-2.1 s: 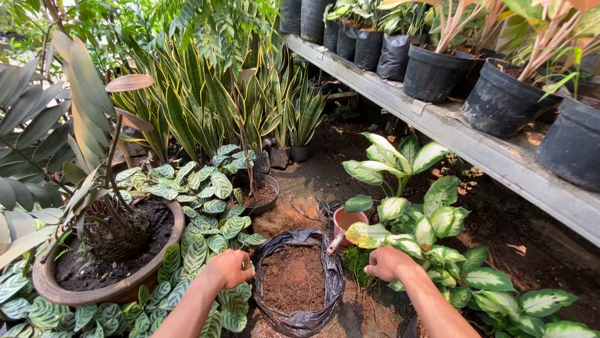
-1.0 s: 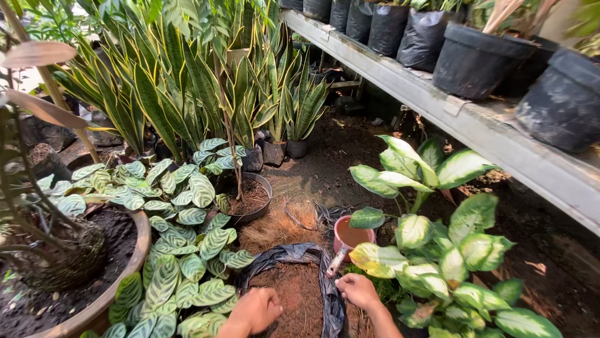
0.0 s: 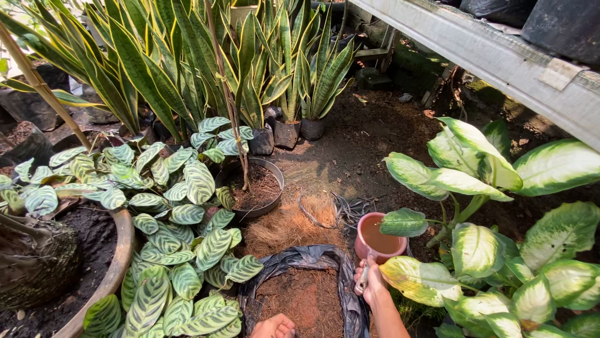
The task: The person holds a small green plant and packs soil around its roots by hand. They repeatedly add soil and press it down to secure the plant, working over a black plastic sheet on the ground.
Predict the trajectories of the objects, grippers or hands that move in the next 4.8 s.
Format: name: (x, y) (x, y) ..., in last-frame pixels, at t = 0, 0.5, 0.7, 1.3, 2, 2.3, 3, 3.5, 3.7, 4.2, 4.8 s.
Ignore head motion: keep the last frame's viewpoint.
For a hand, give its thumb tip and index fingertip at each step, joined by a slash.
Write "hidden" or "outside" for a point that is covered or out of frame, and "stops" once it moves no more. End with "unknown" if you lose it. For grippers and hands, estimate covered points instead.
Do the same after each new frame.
pink water dipper with handle: (379, 239) (377, 243) (377, 243) (362, 279) (341, 297) (336, 301) (335, 302) (334, 304) (336, 305) (344, 302) (380, 244)
left hand: (293, 329)/(290, 327) (296, 337)/(293, 334) outside outside outside outside outside outside outside outside outside
right hand: (367, 253)/(360, 260) (375, 268)/(370, 277) (379, 273)/(376, 284) (377, 332)/outside outside outside outside outside outside outside (377, 281)/(380, 287)

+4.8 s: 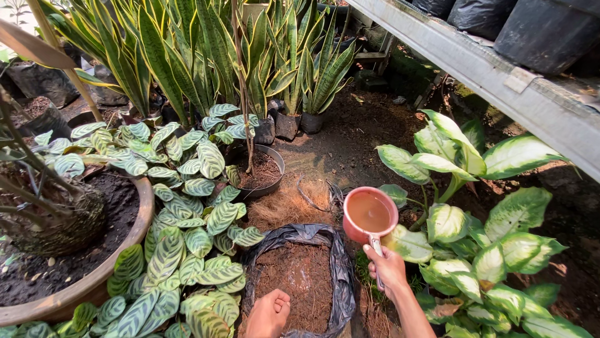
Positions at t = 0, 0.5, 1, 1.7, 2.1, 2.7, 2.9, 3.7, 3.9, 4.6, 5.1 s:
small feathery green seedling: (380, 280) (380, 280) (380, 280) (380, 280) (394, 287) (369, 250) (357, 224) (323, 186) (324, 183) (312, 196) (302, 194)
left hand: (287, 304)/(286, 302) (283, 293)/(282, 291) (285, 298)/(284, 295) (288, 300)/(287, 299) (302, 304)/(302, 302) (335, 306)/(331, 296) (337, 294)/(329, 286) (317, 254)/(308, 249) (317, 246)/(310, 241) (305, 245)/(299, 243) (299, 245)/(295, 243)
right hand: (365, 247)/(367, 253) (356, 247)/(360, 253) (357, 251)/(363, 249) (368, 303)/(375, 306) (389, 297)/(395, 300) (346, 281)/(345, 286) (334, 269)/(333, 269) (316, 241)/(317, 239) (316, 237)/(317, 235) (296, 298)/(302, 283) (306, 278)/(301, 265)

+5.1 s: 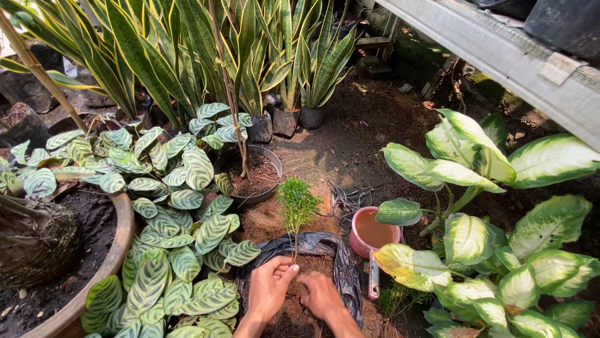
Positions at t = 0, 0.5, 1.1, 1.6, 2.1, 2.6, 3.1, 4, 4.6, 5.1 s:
small feathery green seedling: (296, 212) (287, 210) (293, 211) (303, 209) (303, 209) (306, 224) (292, 220) (287, 212) (296, 211) (306, 213)
left hand: (295, 268)/(292, 263) (292, 264)/(285, 261) (294, 267)/(290, 263) (293, 267)/(293, 256) (295, 274)/(296, 263) (294, 280)/(296, 271) (290, 277)/(289, 265) (291, 272)/(287, 260) (307, 274)/(305, 260) (309, 277)/(305, 264)
right hand: (307, 297)/(301, 282) (311, 290)/(302, 273) (308, 291)/(315, 278) (307, 280)/(310, 266) (305, 298)/(297, 280) (300, 302)/(312, 284) (305, 285)/(311, 273) (311, 289)/(310, 274) (329, 267)/(314, 266) (327, 264)/(309, 264)

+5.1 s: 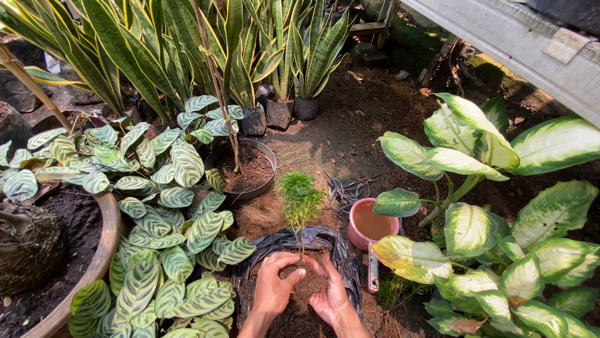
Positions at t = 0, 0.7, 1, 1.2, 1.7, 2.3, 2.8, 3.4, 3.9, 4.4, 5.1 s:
small feathery green seedling: (299, 207) (296, 232) (301, 214) (311, 212) (338, 212) (340, 206) (347, 206) (344, 200) (303, 217) (321, 213) (299, 240)
left hand: (303, 273)/(299, 259) (310, 280)/(307, 270) (312, 276)/(305, 262) (309, 269)/(307, 261) (290, 253)/(296, 253) (284, 257)/(291, 259) (274, 254)/(288, 256) (269, 257)/(291, 261) (285, 270)/(300, 267) (275, 264)/(288, 255) (285, 270)/(294, 263)
right hand: (322, 259)/(304, 259) (289, 293)/(285, 285) (291, 274)/(289, 274) (293, 267)/(293, 266) (291, 274)/(293, 257) (297, 255)/(297, 257) (299, 251)/(302, 244) (292, 253)/(295, 242) (284, 254)/(287, 265) (276, 264)/(278, 258) (281, 266)/(283, 264)

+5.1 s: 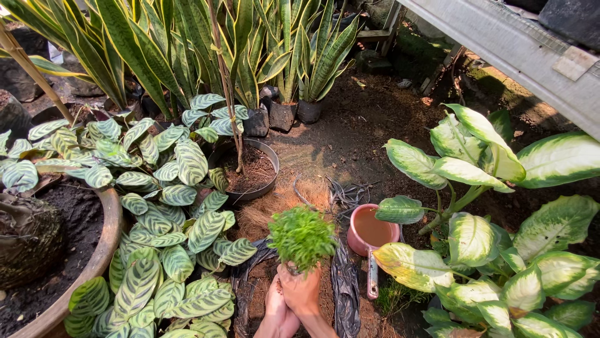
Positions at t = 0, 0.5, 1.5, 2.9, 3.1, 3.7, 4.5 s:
small feathery green seedling: (301, 242) (327, 210) (301, 204) (271, 199) (262, 201) (274, 201) (307, 214)
left hand: (286, 272)/(294, 265) (277, 260)/(289, 254) (267, 272)/(280, 272) (260, 254)/(274, 256) (259, 252)/(274, 256) (262, 251)/(280, 254) (282, 260)/(297, 261)
right hand: (282, 268)/(284, 266) (280, 262)/(279, 256) (281, 257)/(279, 270) (282, 304)/(291, 271) (282, 301)/(291, 282) (293, 293)/(294, 284) (294, 270)/(298, 248)

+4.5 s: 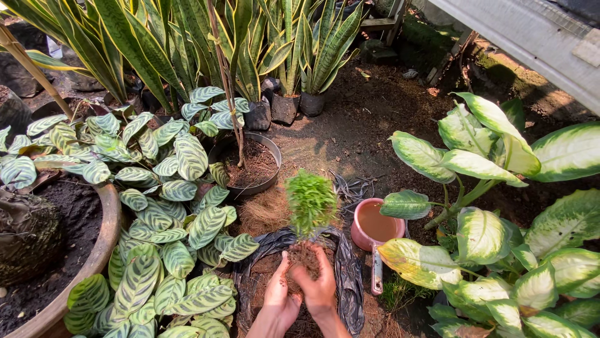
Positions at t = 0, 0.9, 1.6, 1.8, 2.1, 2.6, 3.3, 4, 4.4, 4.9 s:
small feathery green seedling: (309, 209) (295, 225) (298, 238) (301, 234) (330, 201) (296, 203) (311, 197) (332, 215) (313, 215) (326, 231)
left hand: (284, 257)/(299, 257) (286, 262)/(295, 255) (285, 263)/(297, 260) (290, 262)/(299, 259) (282, 261)/(295, 254) (290, 263)/(306, 259) (284, 263)/(297, 258) (273, 268)/(291, 266) (291, 271)/(299, 271) (277, 264)/(294, 261)
right hand: (296, 267)/(300, 244) (288, 266)/(288, 253) (282, 266)/(287, 268) (285, 267)/(291, 266) (290, 255)/(294, 257) (284, 261)/(295, 263) (289, 258)/(293, 253) (285, 255)/(285, 268) (290, 257)/(289, 275) (286, 265)/(283, 261)

